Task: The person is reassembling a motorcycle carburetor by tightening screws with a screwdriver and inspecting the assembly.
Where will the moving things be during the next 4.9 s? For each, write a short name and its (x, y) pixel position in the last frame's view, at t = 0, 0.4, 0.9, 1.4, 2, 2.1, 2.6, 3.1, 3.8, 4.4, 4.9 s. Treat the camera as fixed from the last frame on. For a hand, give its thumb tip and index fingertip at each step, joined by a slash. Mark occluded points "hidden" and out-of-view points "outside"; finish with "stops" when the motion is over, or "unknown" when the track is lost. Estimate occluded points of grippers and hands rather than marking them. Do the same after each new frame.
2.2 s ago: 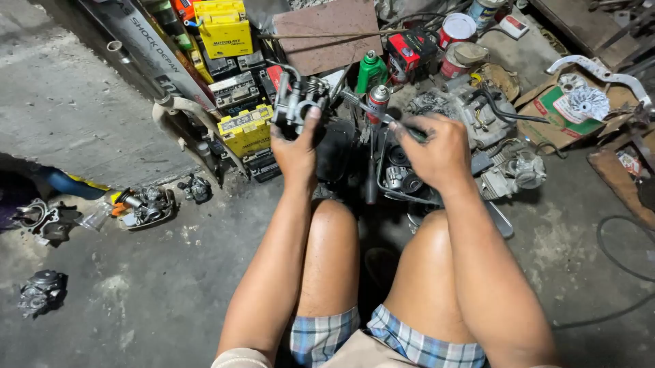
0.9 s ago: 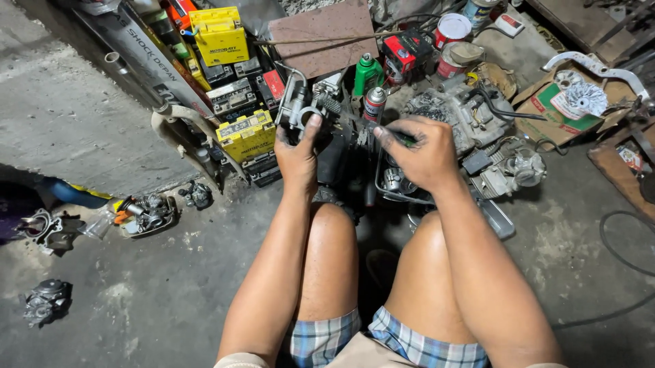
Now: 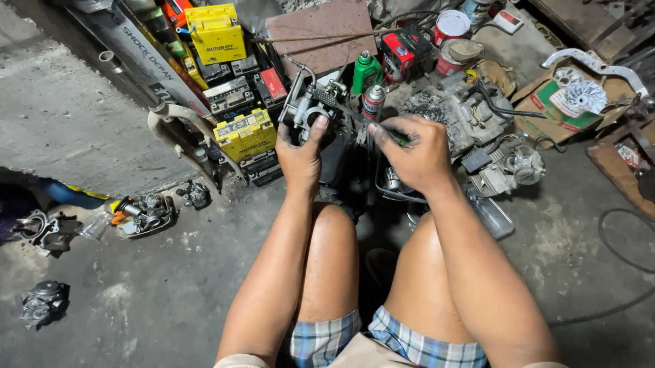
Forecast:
metal carburetor: (310, 104) (304, 106) (311, 103) (303, 107) (302, 114) (304, 114) (300, 107) (301, 110) (303, 117) (304, 116) (305, 108)
green-handled wire brush: (363, 120) (369, 121) (363, 118) (370, 118) (355, 122) (357, 118) (370, 107) (368, 109) (361, 128) (357, 124) (362, 131)
left hand: (322, 115)/(299, 110) (298, 111)/(297, 114) (322, 112)/(304, 108) (291, 111)/(307, 118) (272, 111)/(304, 112) (272, 112)/(304, 113) (284, 114)/(304, 118) (275, 113)/(301, 116) (270, 113)/(304, 115) (277, 109)/(309, 114) (301, 113)/(305, 121)

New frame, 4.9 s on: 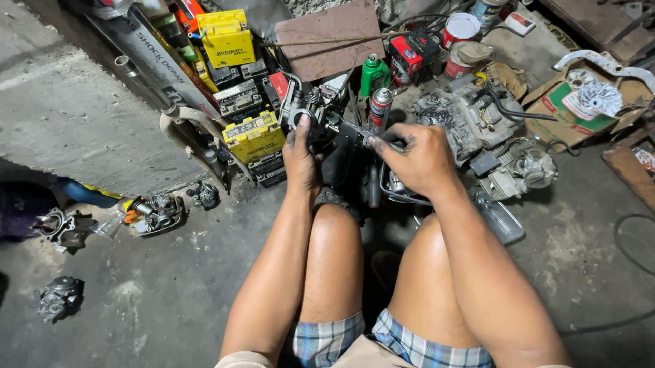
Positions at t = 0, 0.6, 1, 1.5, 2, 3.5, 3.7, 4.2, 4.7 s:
green-handled wire brush: (365, 133) (372, 135) (374, 134) (373, 128) (379, 121) (372, 127) (370, 131) (381, 124) (359, 160)
left hand: (306, 116)/(310, 124) (313, 122)/(311, 126) (305, 119)/(311, 129) (302, 120)/(308, 130) (312, 118)/(313, 120) (314, 117)/(314, 119) (314, 119)/(312, 122) (307, 117)/(313, 119) (291, 114)/(317, 107)
right hand: (375, 140)/(382, 140) (378, 139)/(383, 142) (385, 135)/(391, 151) (387, 130)/(392, 144) (389, 122)/(398, 142) (383, 133)/(387, 140) (382, 136)/(388, 143) (389, 134)/(394, 138) (373, 166)/(377, 160)

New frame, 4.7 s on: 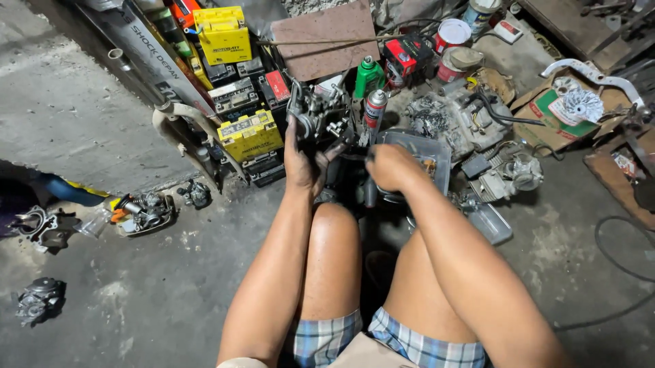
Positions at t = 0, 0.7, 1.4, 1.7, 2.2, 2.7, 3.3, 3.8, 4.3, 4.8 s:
green-handled wire brush: (356, 157) (340, 173) (339, 177) (346, 178) stops
black and red screwdriver: (370, 179) (370, 179) (370, 179) (370, 179) (370, 179) (368, 170) (364, 167) (380, 111) (359, 115) (355, 119)
left hand: (290, 109)/(316, 103) (299, 106)/(307, 110) (292, 106)/(303, 114) (290, 106)/(303, 114) (299, 106)/(308, 115) (292, 103)/(307, 106) (289, 103)/(309, 106) (292, 110)/(321, 111) (288, 110)/(296, 115) (288, 119)/(290, 119)
right hand: (370, 164)/(374, 157) (348, 177)/(356, 173) (346, 188)/(354, 172) (364, 153)/(374, 150) (369, 157)/(380, 151) (367, 155)/(375, 150) (368, 146)/(372, 140) (396, 99)/(399, 103) (366, 106)/(368, 105) (394, 98)/(385, 96)

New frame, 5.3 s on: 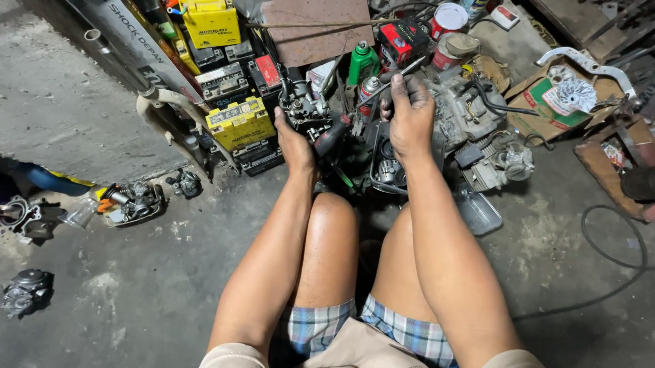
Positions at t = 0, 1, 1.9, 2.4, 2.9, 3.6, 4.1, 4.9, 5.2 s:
metal carburetor: (305, 105) (304, 98) (325, 93) (324, 96) (320, 93) (303, 93) (296, 94) stops
black and red screwdriver: (358, 107) (369, 123) (385, 119) (409, 100) (373, 105) (324, 84) (320, 80) (322, 78) (331, 99)
left hand: (278, 114)/(279, 112) (279, 83)/(289, 86) (298, 100)/(304, 100) (298, 92)/(293, 93) (300, 87)/(306, 87) (269, 86)/(287, 85) (268, 76)/(278, 86) (285, 90)/(282, 97) (285, 81)/(281, 89)
right hand: (399, 77)/(386, 86) (382, 85)/(385, 84) (349, 113)/(366, 91) (380, 105)/(383, 90) (375, 145)/(377, 115) (380, 125)/(386, 113) (380, 116)/(385, 109) (382, 113)/(396, 96) (394, 106)/(400, 100)

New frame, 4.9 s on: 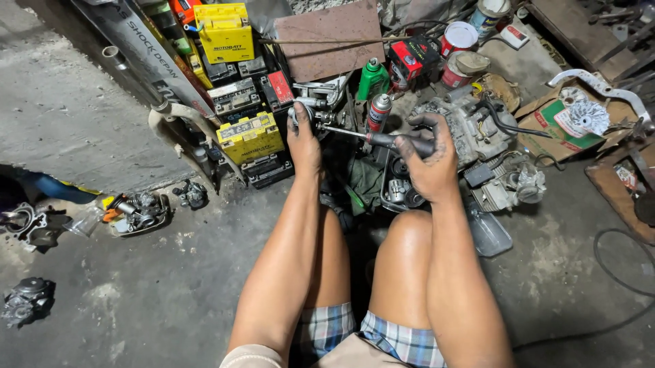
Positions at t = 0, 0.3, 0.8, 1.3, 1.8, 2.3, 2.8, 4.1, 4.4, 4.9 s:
left hand: (299, 108)/(295, 114) (300, 101)/(295, 107) (302, 107)/(298, 113) (299, 107)/(295, 113) (300, 105)/(295, 112) (298, 109)/(292, 116) (297, 113)/(291, 119) (291, 117)/(289, 123) stops
right hand: (398, 136)/(413, 119) (411, 129)/(416, 123) (399, 146)/(414, 131) (415, 134)/(416, 129) (417, 134)/(412, 134) (399, 149)/(413, 130) (410, 139)/(417, 128) (412, 140)/(411, 138) (401, 141)/(408, 133) (407, 140)/(409, 136)

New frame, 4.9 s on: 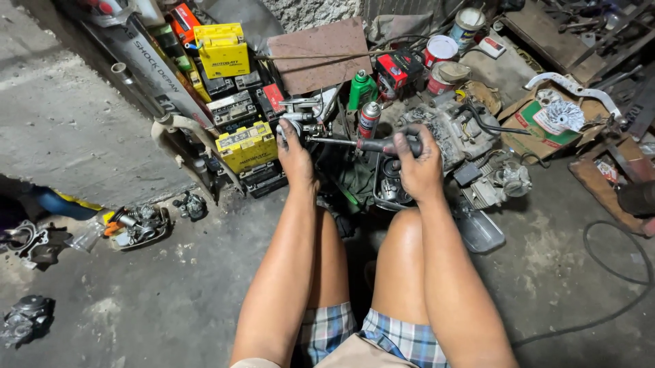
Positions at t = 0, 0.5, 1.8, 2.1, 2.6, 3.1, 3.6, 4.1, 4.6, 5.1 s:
right hand: (394, 137)/(395, 133) (399, 137)/(404, 127) (397, 136)/(401, 127) (398, 134)/(403, 121) (396, 139)/(399, 130) (401, 131)/(399, 128) (395, 134)/(402, 120) (390, 143)/(405, 119) (393, 141)/(408, 119) (398, 134)/(402, 125)

